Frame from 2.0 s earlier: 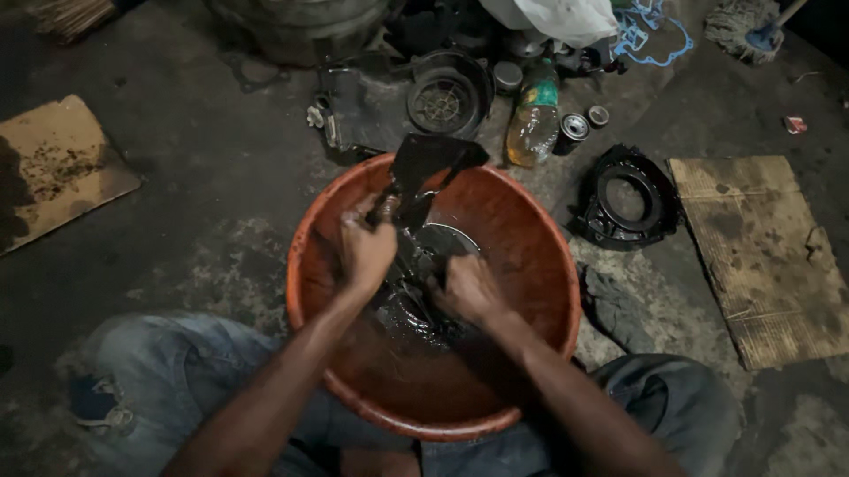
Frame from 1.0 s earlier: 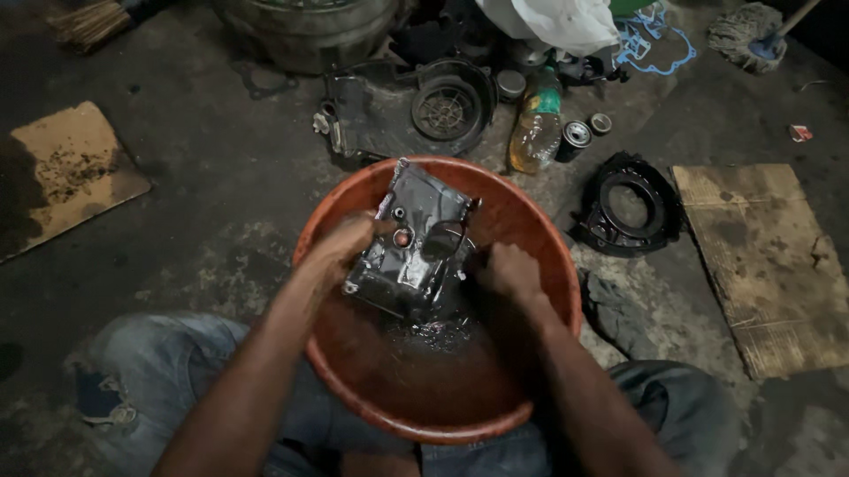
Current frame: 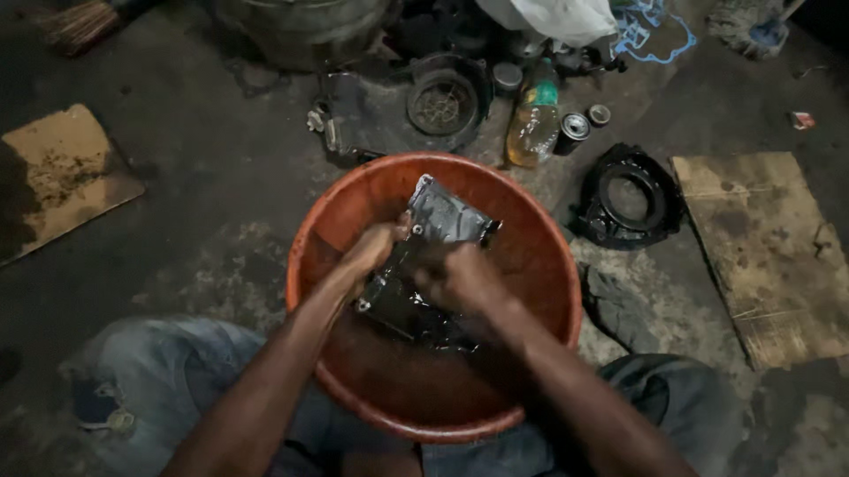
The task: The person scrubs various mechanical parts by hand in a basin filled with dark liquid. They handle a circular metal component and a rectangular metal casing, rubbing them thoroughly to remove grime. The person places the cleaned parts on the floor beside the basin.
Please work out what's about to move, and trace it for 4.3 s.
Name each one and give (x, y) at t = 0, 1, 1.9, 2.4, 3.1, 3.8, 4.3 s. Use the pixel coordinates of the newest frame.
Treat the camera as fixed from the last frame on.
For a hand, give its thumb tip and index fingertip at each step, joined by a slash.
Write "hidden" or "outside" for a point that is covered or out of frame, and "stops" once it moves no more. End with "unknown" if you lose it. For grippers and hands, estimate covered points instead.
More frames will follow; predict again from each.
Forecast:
rectangular black metal casing: (422, 258) (419, 283) (428, 260) (433, 259) (428, 243) (426, 232) (419, 233)
small dark cleaning brush: (427, 265) (453, 221) (471, 211) (478, 221) (449, 253) (428, 250) (459, 227)
left hand: (407, 225)/(416, 242) (418, 246)/(422, 250) (408, 218)/(420, 230) (422, 221)/(417, 207) (414, 206)/(415, 198) (407, 204)/(401, 190) (391, 198)/(395, 219)
right hand: (422, 276)/(414, 265) (445, 225)/(443, 204) (457, 214)/(460, 214) (475, 222)/(480, 210) (451, 261)/(447, 250) (441, 264)/(447, 259) (460, 242)/(459, 207)

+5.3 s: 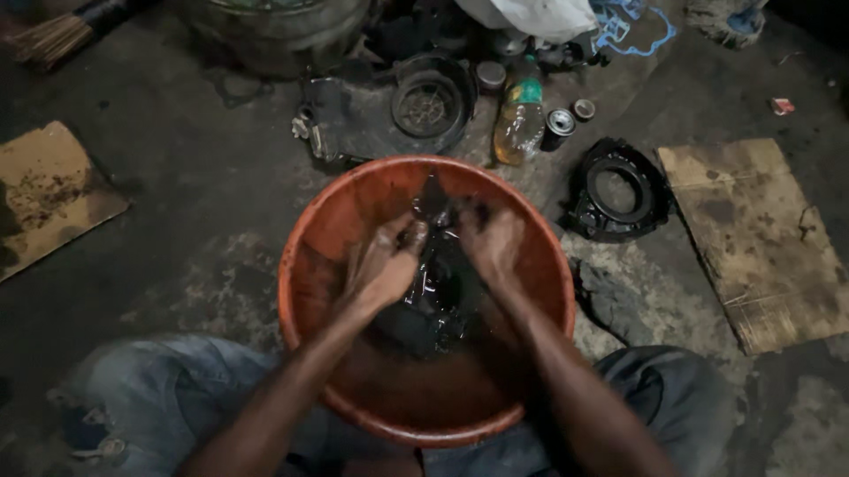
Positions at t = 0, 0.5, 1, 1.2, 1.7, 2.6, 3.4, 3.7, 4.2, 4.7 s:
rectangular black metal casing: (428, 262) (420, 254) (404, 245) (398, 244) (400, 229) (415, 229) (411, 235) (418, 232) (582, 136) (610, 188)
small dark cleaning brush: (471, 215) (459, 234) (454, 227) (466, 236) hidden hidden hidden hidden (459, 275) (459, 275)
left hand: (422, 221)/(418, 208) (402, 223)/(401, 220) (364, 214)/(375, 215) (361, 213)/(368, 213) (363, 191)/(373, 176) (379, 248)/(378, 186) (354, 212)/(380, 186) (358, 218)/(383, 189) (395, 236)/(388, 199) (395, 231)/(388, 207)
right hand: (462, 213)/(468, 216) (452, 236)/(461, 222) (456, 231)/(449, 212) (477, 246)/(466, 232) (438, 257)/(436, 241) (473, 230)/(473, 197) (464, 237)/(468, 206) (476, 239)/(474, 205) (643, 143)/(636, 116) (614, 211)/(620, 194)

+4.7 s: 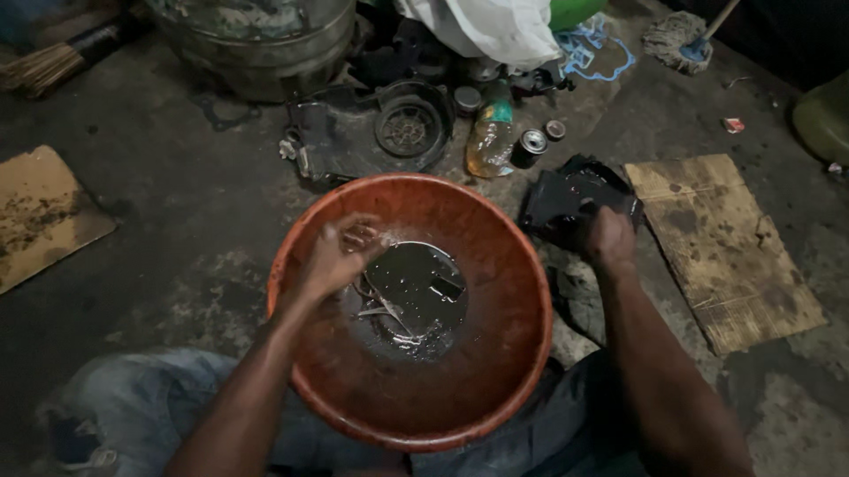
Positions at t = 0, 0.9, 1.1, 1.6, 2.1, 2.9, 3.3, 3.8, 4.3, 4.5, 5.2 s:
large fan housing with round grille: (369, 133) (364, 134) (374, 130) (368, 125) (347, 165) (407, 209) (415, 207) (410, 209) (401, 205) (417, 198) (423, 199)
small dark cleaning brush: (446, 288) (446, 288) (446, 288) (446, 288) (442, 295) (413, 288) (399, 297) (429, 285) (435, 275) (420, 286) hidden
left hand: (385, 244)/(378, 222) (362, 232)/(362, 220) (359, 227)/(360, 222) (341, 203)/(346, 197) (279, 205)/(288, 204) (381, 245)/(361, 190) (399, 257)/(363, 193) (383, 260)/(350, 197) (383, 247)/(353, 189) (405, 253)/(358, 201) (411, 265)/(372, 206)
right hand: (583, 223)/(588, 208) (419, 140)/(421, 143) (441, 127)/(439, 133) (473, 170)/(455, 182) (445, 305)/(452, 292) (420, 308)/(415, 272) (417, 311)/(415, 272) (421, 282)/(430, 264) (434, 282)/(443, 272) (414, 302)/(423, 279) (413, 288)/(415, 276)

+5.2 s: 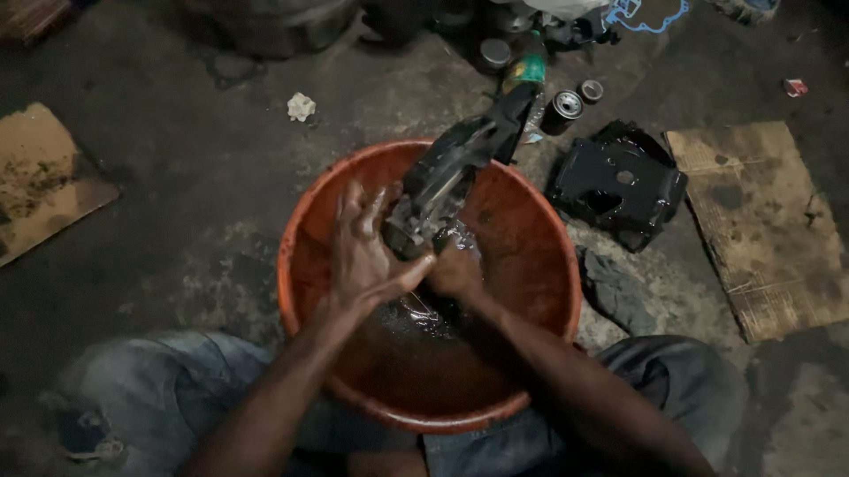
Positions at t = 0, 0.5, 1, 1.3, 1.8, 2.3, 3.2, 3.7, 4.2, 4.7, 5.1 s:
small dark cleaning brush: hidden hidden hidden hidden (462, 248) (411, 263) (448, 225) (443, 238) (422, 257) (431, 252) (433, 253)
left hand: (428, 245)/(385, 178) (425, 259)/(389, 188) (431, 251)/(393, 193) (418, 255)/(390, 190) (415, 221)/(387, 160) (399, 251)/(360, 158) (398, 261)/(379, 177) (400, 261)/(374, 172) (402, 254)/(364, 165) stops
right hand: (424, 261)/(427, 248) (411, 284)/(406, 266) (429, 263)/(432, 249) (435, 252)/(451, 234) (461, 258)/(478, 232) (428, 278)/(423, 238) (441, 240)/(452, 220) (449, 249)/(448, 222) (422, 257)/(428, 255) (422, 250)/(426, 241) (423, 261)/(419, 249)

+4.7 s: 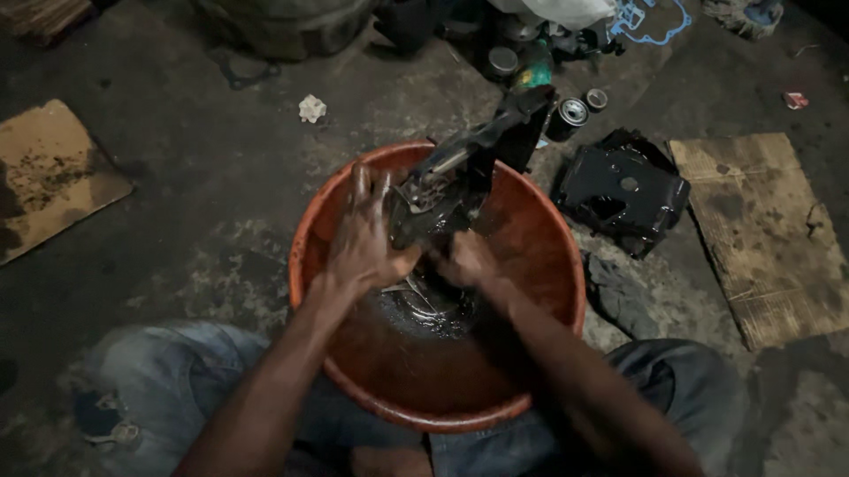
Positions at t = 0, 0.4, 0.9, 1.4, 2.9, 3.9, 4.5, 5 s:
large fan housing with round grille: (464, 170) (466, 171) (461, 171) (456, 174) (444, 229) (423, 209) (452, 205) (456, 214)
small dark cleaning brush: (439, 249) (441, 250) (442, 247) (457, 240) (480, 264) (468, 251) (434, 262) (432, 267)
left hand: (417, 250)/(379, 162) (412, 251)/(384, 161) (407, 253)/(377, 169) (401, 257)/(373, 169) (399, 241)/(393, 158) (395, 223)/(375, 142) (424, 248)/(401, 176) (423, 252)/(414, 179)
right hand: (431, 248)/(434, 239) (431, 259)/(427, 246) (456, 256)/(457, 254) (465, 248)/(469, 252) (473, 269)/(485, 263) (478, 259)/(485, 263) (435, 273)/(441, 269) (423, 286)/(422, 259)

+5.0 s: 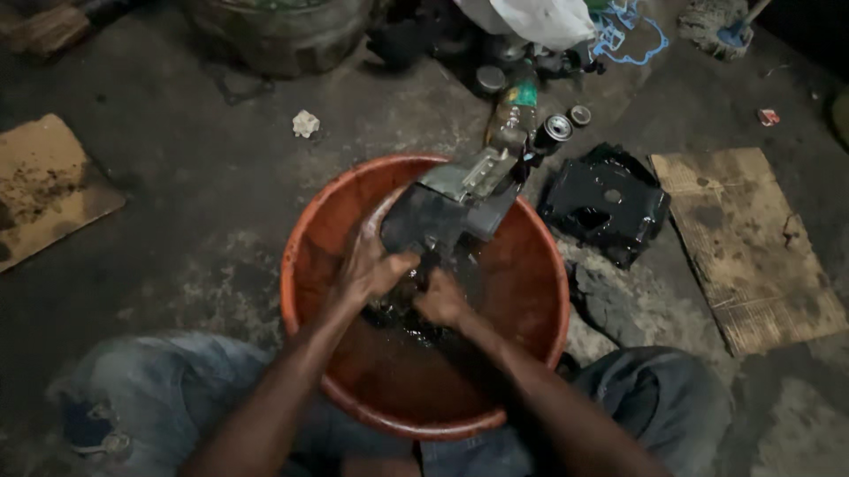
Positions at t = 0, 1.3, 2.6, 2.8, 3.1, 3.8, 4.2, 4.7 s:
large fan housing with round grille: (444, 221) (439, 217) (438, 222) (438, 217) (444, 217) (442, 219) (438, 216) (389, 234)
small dark cleaning brush: (423, 274) (426, 268) (421, 272) (433, 249) (454, 247) (424, 268) (432, 280) (480, 256)
left hand: (413, 258)/(405, 189) (413, 253)/(395, 185) (408, 252)/(396, 187) (412, 243)/(388, 183) (415, 244)/(388, 183) (408, 249)/(395, 186) (399, 243)/(382, 188) (347, 195)/(359, 206)
right hand: (414, 292)/(413, 267) (430, 273)/(432, 257) (423, 277)/(428, 267) (426, 270)/(438, 261) (454, 260)/(464, 235) (431, 281)/(438, 279) (427, 280)/(440, 277) (490, 266)/(496, 267)

